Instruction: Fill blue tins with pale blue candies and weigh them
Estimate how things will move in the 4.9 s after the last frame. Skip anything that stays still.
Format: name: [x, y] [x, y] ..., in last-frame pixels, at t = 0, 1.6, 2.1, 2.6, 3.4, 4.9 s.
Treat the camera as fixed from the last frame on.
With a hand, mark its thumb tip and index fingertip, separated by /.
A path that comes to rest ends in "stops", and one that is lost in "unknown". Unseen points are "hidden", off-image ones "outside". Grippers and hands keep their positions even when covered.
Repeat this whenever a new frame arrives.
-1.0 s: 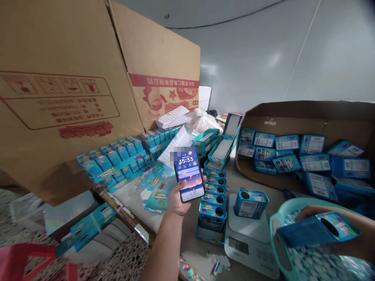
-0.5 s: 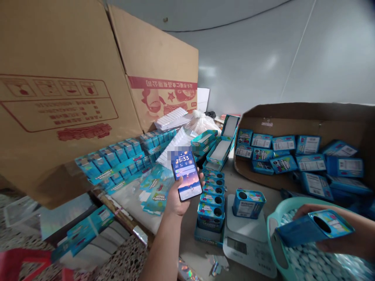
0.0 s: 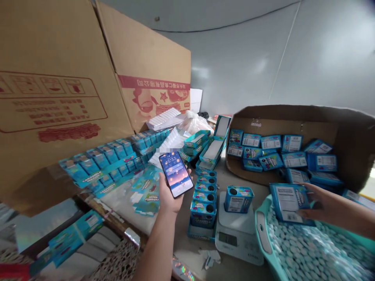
black smartphone: [176, 173] [192, 184] [192, 185] [192, 185] [192, 187] hidden
right hand: [297, 203]/[294, 186] [196, 179]/[195, 184] [194, 186]/[193, 184] [196, 181]/[195, 184] [196, 180]/[195, 186] unknown

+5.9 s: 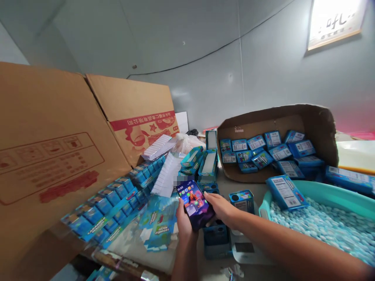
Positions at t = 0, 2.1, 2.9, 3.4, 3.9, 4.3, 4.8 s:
black smartphone: [195, 205] [190, 205] [191, 205] [191, 204] [191, 205] [180, 204] [166, 208]

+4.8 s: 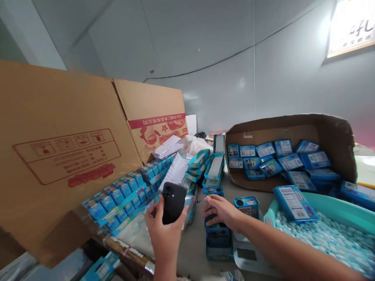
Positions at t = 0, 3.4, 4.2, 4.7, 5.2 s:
left hand: [185, 205]/[161, 193] [297, 192]/[269, 169] [305, 208]/[293, 191] [300, 206]/[294, 189] [305, 206]/[295, 191]
right hand: [205, 197]/[204, 201] [297, 201]/[299, 192] [306, 210]/[303, 217] unknown

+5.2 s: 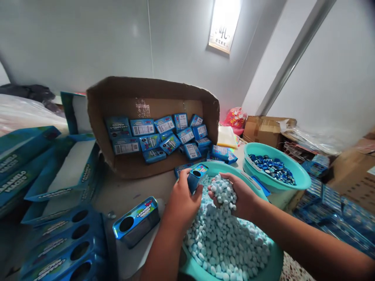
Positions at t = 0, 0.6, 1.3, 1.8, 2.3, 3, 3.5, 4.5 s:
blue candy tin: [196, 177] [205, 183] [206, 186] [205, 186] [206, 186] [205, 187] [205, 187] [205, 184]
handful of pale blue candies: [223, 193] [219, 158] [220, 163] [217, 166] [216, 166] [210, 170] [209, 172] hidden
left hand: [201, 185]/[193, 171] [208, 191]/[206, 172] [210, 191]/[210, 172] [210, 192]/[210, 174] [212, 191]/[210, 175] [211, 191]/[210, 173] [211, 190]/[211, 174] [209, 188]/[207, 175]
right hand: [218, 175]/[212, 180] [219, 146]/[213, 146] [222, 149]/[216, 149] [222, 149]/[215, 151] [220, 148]/[214, 151] [213, 155]/[206, 161] [212, 155]/[207, 166] [211, 156]/[196, 166]

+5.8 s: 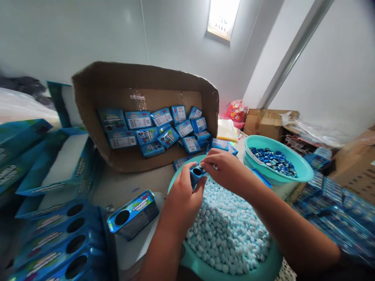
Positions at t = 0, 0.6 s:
right hand: [203, 164]/[201, 171] [194, 167]/[193, 174]

